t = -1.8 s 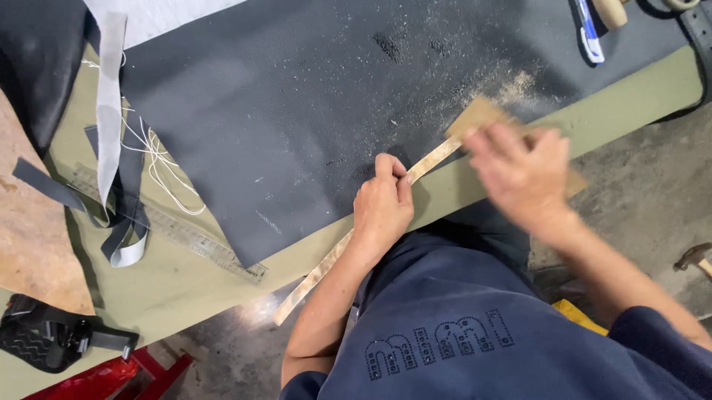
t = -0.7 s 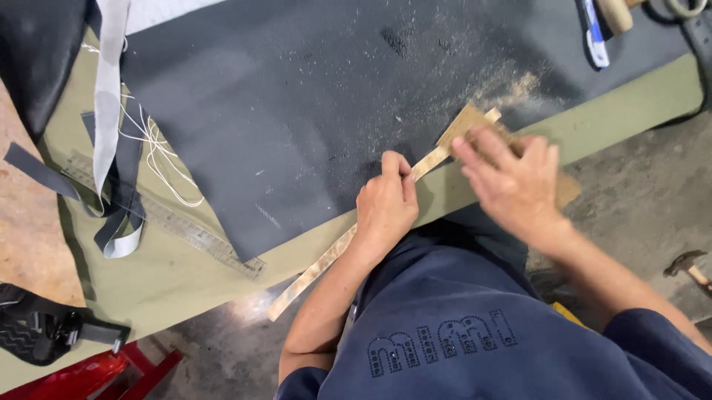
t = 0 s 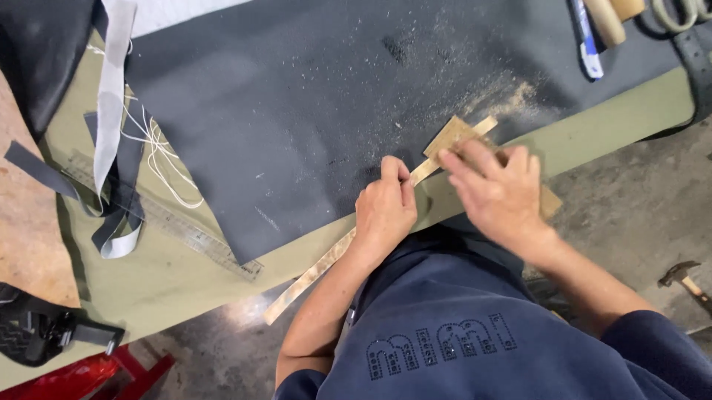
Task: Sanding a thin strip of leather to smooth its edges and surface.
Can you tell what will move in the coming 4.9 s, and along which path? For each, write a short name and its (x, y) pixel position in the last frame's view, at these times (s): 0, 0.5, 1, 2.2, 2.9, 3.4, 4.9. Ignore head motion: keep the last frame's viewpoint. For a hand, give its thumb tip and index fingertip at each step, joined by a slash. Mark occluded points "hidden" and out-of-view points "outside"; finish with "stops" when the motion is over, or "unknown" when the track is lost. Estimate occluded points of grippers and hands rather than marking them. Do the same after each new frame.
thin tan leather strip: (412, 179) (411, 180) (412, 178) (390, 197) (396, 191) (398, 188) (392, 184)
brown sandpaper sheet: (492, 168) (521, 146) (525, 148) (484, 174) (524, 147) (531, 141) (483, 164)
left hand: (408, 185)/(404, 179) (409, 185)/(405, 179) (409, 185)/(404, 179) (385, 199)/(380, 192) (401, 201)/(385, 205) (400, 199)/(384, 206) (389, 190)/(379, 203)
right hand: (453, 173)/(447, 156) (482, 147)/(479, 131) (488, 149)/(480, 130) (441, 183)/(432, 164) (477, 150)/(474, 128) (484, 143)/(482, 121) (440, 175)/(432, 150)

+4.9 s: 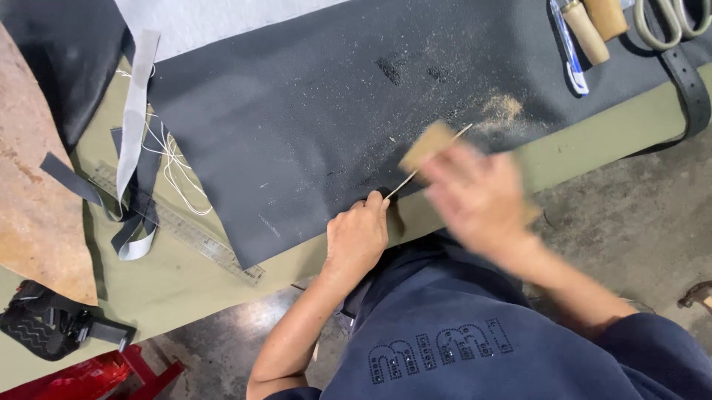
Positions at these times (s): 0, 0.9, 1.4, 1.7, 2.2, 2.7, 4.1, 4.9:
thin tan leather strip: (388, 197) (391, 203) (393, 205) (397, 211) (394, 217) (396, 216) (385, 199) (407, 200)
brown sandpaper sheet: (469, 178) (459, 203) (466, 199) (556, 149) (493, 171) (516, 161) (500, 143) (452, 227)
left hand: (384, 203)/(376, 214) (390, 206)/(377, 218) (390, 208)/(376, 217) (394, 217)/(385, 229) (392, 223)/(394, 243) (393, 221)/(395, 245) (394, 207)/(379, 206) (406, 204)/(406, 227)
right hand: (430, 188)/(421, 165) (422, 214)/(410, 193) (428, 208)/(418, 191) (520, 139)/(519, 117) (450, 177)/(441, 157) (471, 163)/(473, 141) (491, 180)/(513, 117) (415, 193)/(416, 177)

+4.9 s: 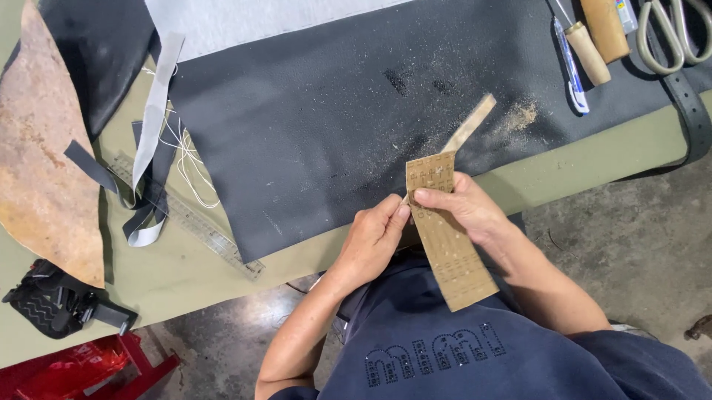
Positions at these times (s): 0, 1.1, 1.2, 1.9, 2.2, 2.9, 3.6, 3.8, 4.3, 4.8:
thin tan leather strip: (405, 201) (401, 219) (400, 224) (380, 192) (399, 187) (389, 218) (388, 224) (403, 207) (408, 227) (371, 232)
brown sandpaper sheet: (448, 231) (466, 223) (476, 218) (496, 210) (468, 218) (554, 166) (552, 165) (496, 226) (492, 209) (564, 157)
left hand: (403, 205)/(402, 227) (393, 228)/(400, 246) (390, 236)/(397, 254) (373, 210)/(384, 211) (397, 195)/(389, 191) (382, 228)/(386, 245) (378, 233)/(387, 247) (393, 216)/(402, 231) (401, 234)/(406, 250) (361, 248)/(366, 267)
right hand: (414, 196)/(416, 181) (435, 189)/(434, 178) (441, 184)/(442, 176) (467, 188)/(465, 154) (431, 197)/(425, 165) (536, 119)/(537, 128) (521, 123)/(529, 116) (452, 191)/(452, 160) (447, 174)/(447, 166) (541, 110)/(542, 98)

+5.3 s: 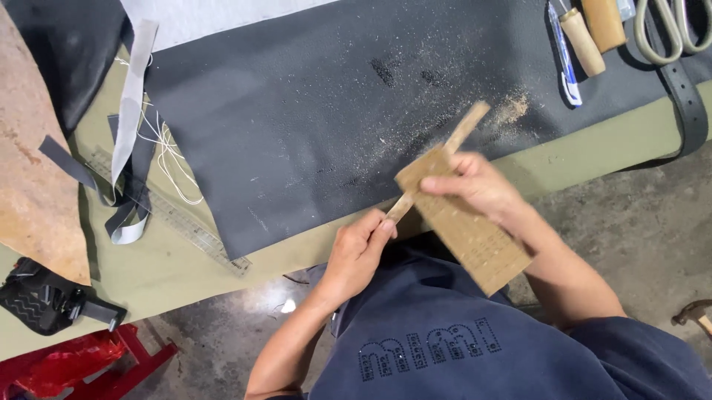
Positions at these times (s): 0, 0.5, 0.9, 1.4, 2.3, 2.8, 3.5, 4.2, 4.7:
thin tan leather strip: (395, 214) (380, 197) (406, 193) (436, 171) (411, 194) (439, 156) (406, 192) (433, 155) (413, 180)
brown sandpaper sheet: (463, 219) (486, 211) (457, 206) (448, 234) (472, 192) (445, 226) (448, 202) (437, 226) (462, 193)
left hand: (389, 221)/(393, 236) (369, 214)/(386, 220) (387, 208)/(397, 224) (391, 217)/(394, 234) (387, 215)/(399, 229) (393, 207)/(402, 222) (390, 204)/(404, 215) (384, 209)/(395, 223) (377, 219)/(387, 227)
right hand: (417, 184)/(420, 175) (446, 177)/(444, 148) (422, 175)/(426, 158) (397, 208)/(404, 198) (434, 155)/(438, 150) (402, 199)/(409, 187) (419, 168)/(430, 163) (398, 202)/(399, 187) (429, 157)/(435, 147)

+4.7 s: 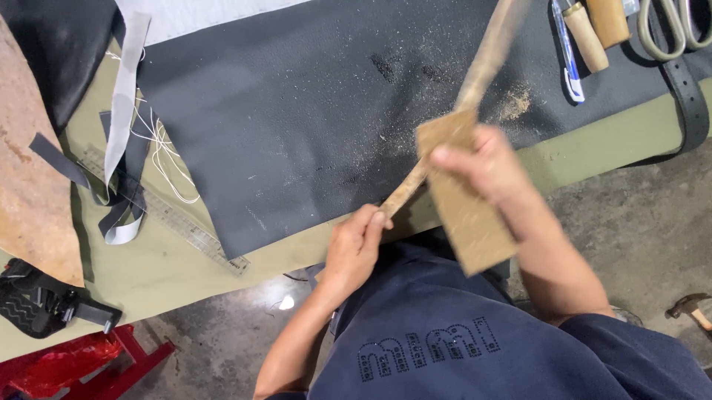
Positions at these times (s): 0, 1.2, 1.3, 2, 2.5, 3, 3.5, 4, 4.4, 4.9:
thin tan leather strip: (415, 178) (404, 183) (414, 176) (414, 176) (425, 144) (407, 176) (411, 150) (408, 170) (400, 183) (400, 192)
brown sandpaper sheet: (465, 191) (451, 202) (464, 184) (460, 189) (450, 225) (534, 129) (452, 231) (458, 191) (445, 202) (441, 206)
left hand: (378, 217)/(389, 226) (374, 216)/(384, 228) (371, 218)/(381, 230) (371, 216)/(382, 229) (376, 208)/(388, 221) (358, 232)/(367, 247) (380, 196)/(388, 198) (375, 210)/(383, 222) stops
right hand: (432, 154)/(438, 144) (412, 171)/(431, 165) (427, 150)/(437, 139) (425, 155)/(431, 142) (403, 188)/(408, 165) (518, 83)/(525, 60) (411, 209)/(401, 180) (419, 154)/(427, 140) (407, 169)/(421, 161) (405, 174)/(414, 164)

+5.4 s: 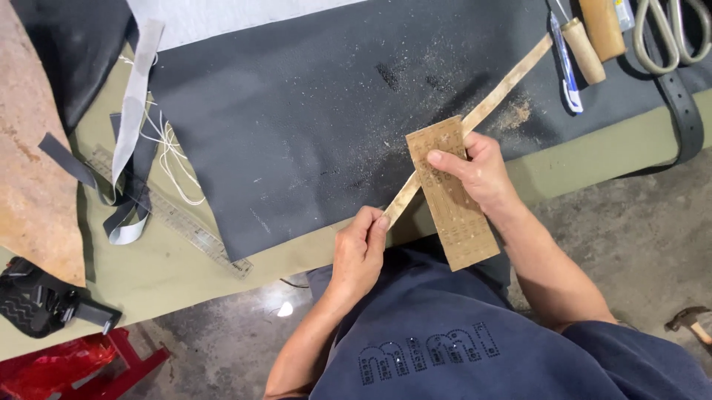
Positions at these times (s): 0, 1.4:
thin tan leather strip: (413, 183) (407, 203)
brown sandpaper sheet: (452, 192) (452, 215)
right hand: (422, 155)/(431, 148) (415, 188)/(417, 177)

